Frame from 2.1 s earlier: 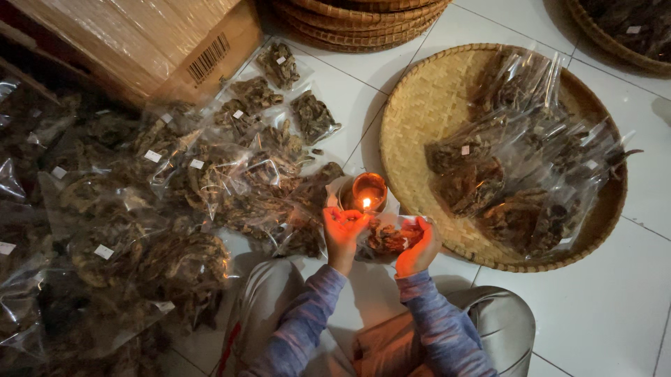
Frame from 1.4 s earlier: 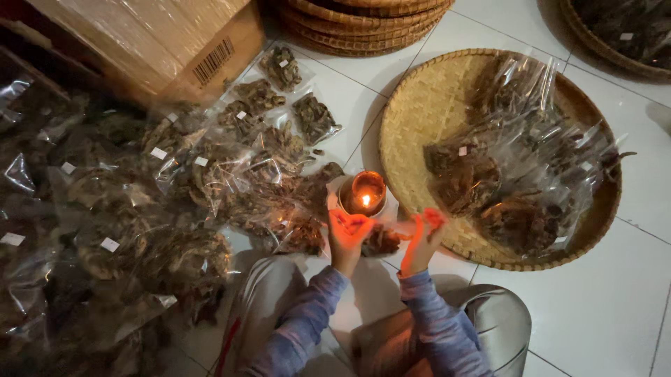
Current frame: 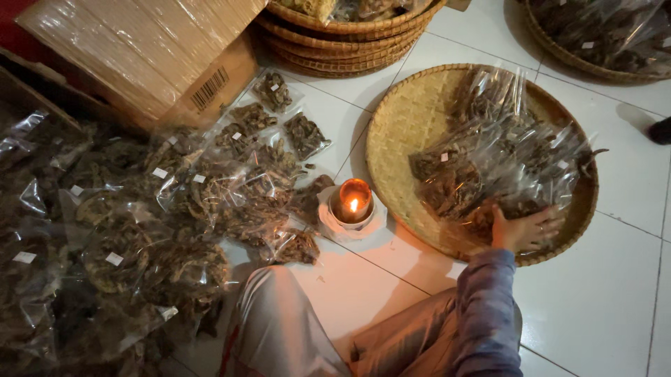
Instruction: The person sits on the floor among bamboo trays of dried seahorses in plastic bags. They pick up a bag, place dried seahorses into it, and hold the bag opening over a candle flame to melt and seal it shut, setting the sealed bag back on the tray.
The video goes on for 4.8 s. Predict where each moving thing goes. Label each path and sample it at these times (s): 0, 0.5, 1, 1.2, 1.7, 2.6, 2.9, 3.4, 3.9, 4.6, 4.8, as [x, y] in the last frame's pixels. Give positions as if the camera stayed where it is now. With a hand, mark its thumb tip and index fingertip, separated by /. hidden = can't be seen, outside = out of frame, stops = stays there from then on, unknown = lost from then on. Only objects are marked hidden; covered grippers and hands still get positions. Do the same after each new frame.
clear plastic bag of dried seahorses: [495, 218] [499, 216] [402, 251] [366, 261] [367, 276] [357, 278] [351, 269] [359, 269] [358, 270] [356, 261] [357, 260]
right hand: [496, 205]/[566, 206] [553, 204]/[563, 189] [423, 220]/[408, 227] [384, 232]/[375, 244] [382, 231]/[373, 235] [383, 232]/[375, 229] [377, 235]/[368, 234] [379, 234]/[371, 232] [379, 229]/[370, 228] [365, 224]/[365, 224] [363, 223]/[364, 224]

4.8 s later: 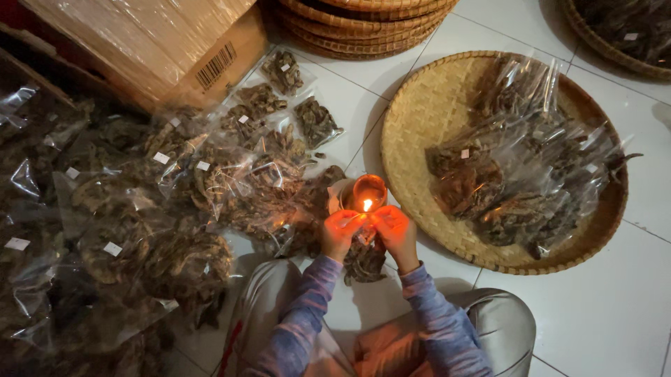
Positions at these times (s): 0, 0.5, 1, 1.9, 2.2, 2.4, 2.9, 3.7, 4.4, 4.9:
left hand: [361, 217]/[359, 215] [362, 219]/[359, 215] [362, 219]/[360, 219] [354, 220]/[354, 220] [353, 223]/[354, 222] [351, 225]/[351, 223] [347, 228]/[348, 227] [341, 230]/[343, 229] stops

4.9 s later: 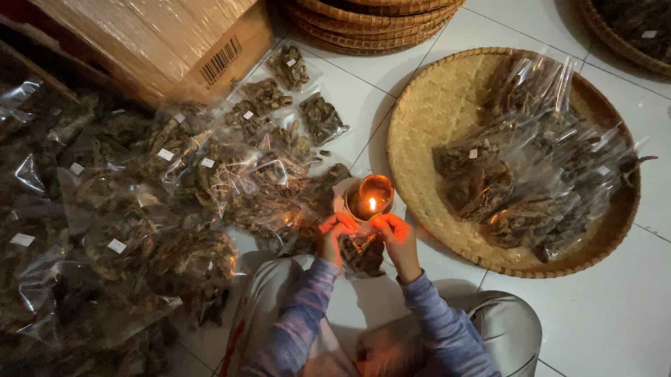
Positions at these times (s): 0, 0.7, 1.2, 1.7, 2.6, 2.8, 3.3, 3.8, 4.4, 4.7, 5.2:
clear plastic bag of dried seahorses: [363, 251] [372, 260] [374, 253] [382, 246] [385, 245] stops
left hand: [346, 231]/[347, 231] [361, 234]/[362, 236] [364, 230]/[363, 229] [369, 223]/[367, 221] stops
right hand: [378, 221]/[373, 224] [398, 227]/[395, 229] [390, 226]/[387, 230] [395, 219]/[391, 220] [405, 217]/[400, 217] [405, 218]/[401, 217] [409, 219]/[405, 218] [412, 220]/[405, 222] [414, 220]/[407, 221] [417, 220]/[410, 222] [420, 221]/[412, 223]

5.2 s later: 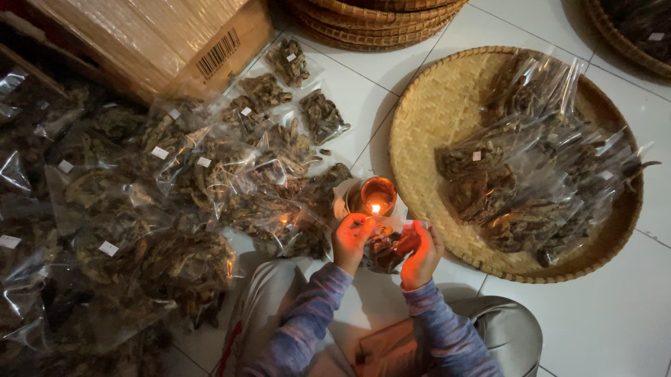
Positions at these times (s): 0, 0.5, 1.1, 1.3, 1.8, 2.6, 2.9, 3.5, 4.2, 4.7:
clear plastic bag of dried seahorses: [389, 246] [388, 246] [385, 248] [385, 248] [386, 247] [336, 248] [163, 293] hidden hidden hidden
clear plastic bag of dried seahorses: [525, 223] [525, 223] [525, 223] [525, 223] [525, 223] [525, 223] [525, 223] [525, 223] [396, 266] [385, 258]
left hand: [370, 223]/[368, 222] [370, 224]/[368, 221] [370, 225]/[368, 222] [369, 225]/[368, 222] [371, 224]/[370, 221] [318, 240]/[318, 236] [96, 341]/[87, 343] [225, 278]/[213, 279] [395, 287]/[389, 248] [386, 274]/[383, 249]
right hand: [423, 225]/[414, 226] [426, 225]/[414, 227] [425, 227]/[415, 230] [424, 227]/[416, 231] [424, 227]/[415, 228] [404, 237]/[407, 233] [535, 209]/[539, 207] [514, 210]/[538, 201] [397, 285]/[397, 253] [390, 265]/[385, 249]

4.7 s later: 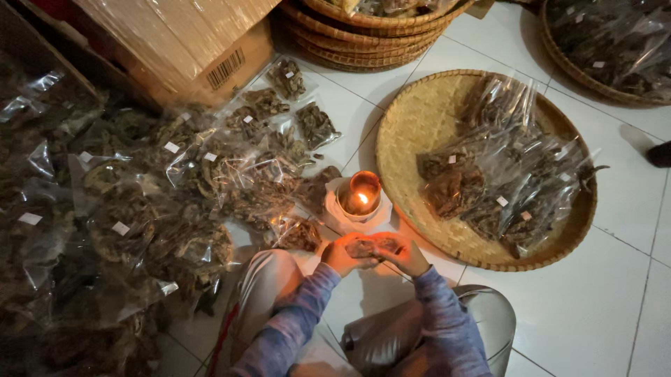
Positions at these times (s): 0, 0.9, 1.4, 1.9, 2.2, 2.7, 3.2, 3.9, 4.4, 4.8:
clear plastic bag of dried seahorses: [371, 248] [369, 242] [360, 239] [369, 245] [372, 244] [360, 271] [360, 258] [359, 262] [360, 262] [358, 271]
left hand: [372, 261]/[369, 239] [367, 246]/[364, 229] [366, 243]/[362, 223] [363, 246]/[360, 242] [358, 239]/[357, 234] [351, 234]/[355, 234] [344, 231]/[353, 232] [362, 240]/[365, 233] [347, 240]/[359, 237] [347, 234]/[347, 229]
right hand: [376, 252]/[371, 239] [376, 247]/[375, 235] [381, 236]/[374, 230] [390, 236]/[384, 230] [391, 231]/[383, 229] [390, 235]/[384, 235] [396, 238]/[385, 230] [383, 236]/[382, 227] [390, 239]/[378, 234] [386, 239]/[376, 233]

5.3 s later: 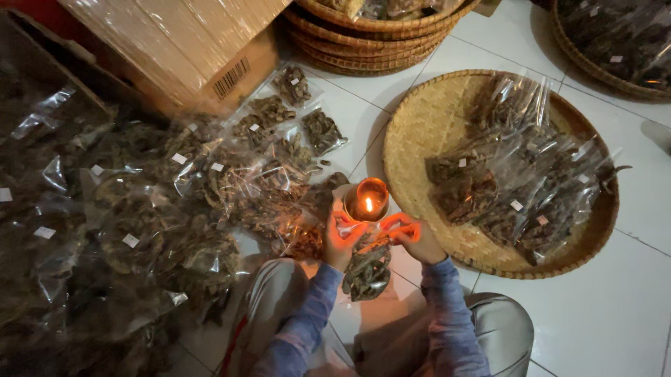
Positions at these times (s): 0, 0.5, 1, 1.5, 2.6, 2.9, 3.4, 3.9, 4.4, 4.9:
clear plastic bag of dried seahorses: [368, 270] [371, 264] [370, 259] [370, 259] [367, 254] [365, 250] [365, 246] stops
left hand: [364, 224]/[349, 216] [367, 221]/[348, 212] [364, 219]/[346, 214] [364, 221]/[346, 214] [358, 226]/[339, 218] [356, 227]/[337, 220] [354, 228]/[337, 220] [352, 227]/[332, 220] [350, 227]/[330, 221] [347, 228]/[326, 224]
right hand: [391, 232]/[385, 225] [382, 222]/[379, 221] stops

